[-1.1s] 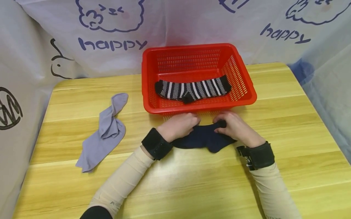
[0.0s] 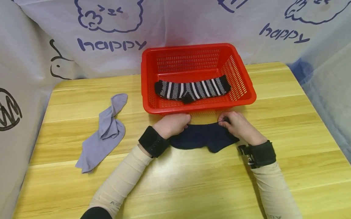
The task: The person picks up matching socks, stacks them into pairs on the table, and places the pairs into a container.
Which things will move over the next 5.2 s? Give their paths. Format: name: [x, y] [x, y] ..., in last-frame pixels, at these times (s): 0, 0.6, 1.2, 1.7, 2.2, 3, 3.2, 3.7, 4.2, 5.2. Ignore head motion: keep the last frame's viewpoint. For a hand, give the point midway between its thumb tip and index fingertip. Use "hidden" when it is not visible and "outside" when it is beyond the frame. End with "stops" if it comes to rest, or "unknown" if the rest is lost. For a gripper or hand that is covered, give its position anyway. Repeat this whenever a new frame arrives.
left hand: [183, 125] [179, 124] [180, 122] [181, 122] [181, 121] [192, 141] [185, 143] [184, 145] [185, 146] [180, 137]
right hand: [217, 122] [223, 124] [226, 121] [228, 126] [230, 125] [230, 123] [228, 123] [215, 145] [216, 146] [221, 142]

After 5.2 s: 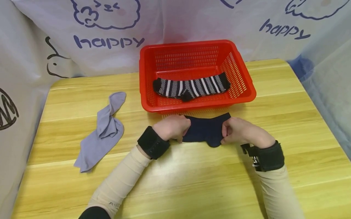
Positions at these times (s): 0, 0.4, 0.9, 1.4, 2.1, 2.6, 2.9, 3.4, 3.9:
pair of navy socks: [204, 130] [204, 131] [205, 131] [206, 131] [204, 130] [204, 131] [206, 133] [205, 142] [197, 133]
left hand: [179, 136] [180, 133] [180, 137] [179, 138] [182, 137] [187, 129] [197, 127] [198, 139] [178, 131]
right hand: [220, 140] [222, 138] [222, 138] [225, 136] [229, 127] [224, 123] [223, 126] [216, 131] [219, 108]

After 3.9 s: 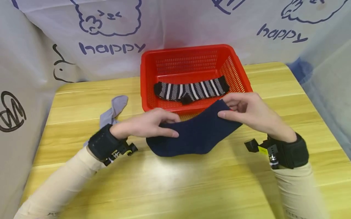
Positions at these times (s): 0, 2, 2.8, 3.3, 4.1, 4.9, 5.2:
pair of navy socks: [196, 134] [193, 91] [192, 90] [188, 90] stops
right hand: [216, 110] [204, 84] [205, 90] [200, 62] [198, 117] [193, 123] [194, 123]

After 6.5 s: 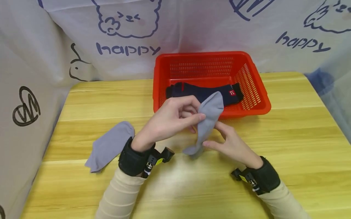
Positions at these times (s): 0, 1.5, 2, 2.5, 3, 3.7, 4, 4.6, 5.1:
gray-purple sock: [207, 125] [212, 146] [213, 149] [212, 146] [212, 143] [212, 140] [213, 140] [212, 140] [208, 139]
left hand: [200, 118] [196, 138] [199, 142] [195, 137] [193, 135] [193, 133] [204, 133] [193, 141] [192, 141]
right hand: [201, 129] [213, 147] [217, 144] [225, 144] [228, 135] [232, 133] [234, 132] [220, 135] [210, 144]

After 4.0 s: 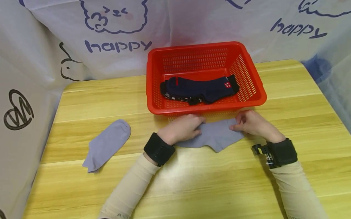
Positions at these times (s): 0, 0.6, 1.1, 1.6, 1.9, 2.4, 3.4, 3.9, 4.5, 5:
left hand: [200, 128] [190, 137] [188, 137] stops
right hand: [230, 126] [216, 130] [206, 139] [214, 136] [216, 135] [222, 135] [208, 135] [215, 134] [227, 133] [227, 132]

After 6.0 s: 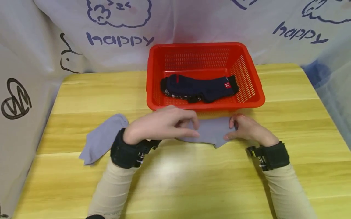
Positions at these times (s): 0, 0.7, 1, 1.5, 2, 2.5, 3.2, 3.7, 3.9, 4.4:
gray-purple sock: [103, 139] [103, 139] [111, 136] [115, 133] [124, 131] [178, 127] [200, 124] [201, 135] [214, 138] [224, 137]
left hand: [191, 132] [116, 110] [120, 117] [122, 118] [130, 115] [178, 112] [202, 109] [211, 120] [210, 122] [210, 119]
right hand: [224, 132] [225, 132] [226, 132] [225, 132] [226, 132] [226, 132] [225, 131] [208, 124] [207, 127] [215, 125]

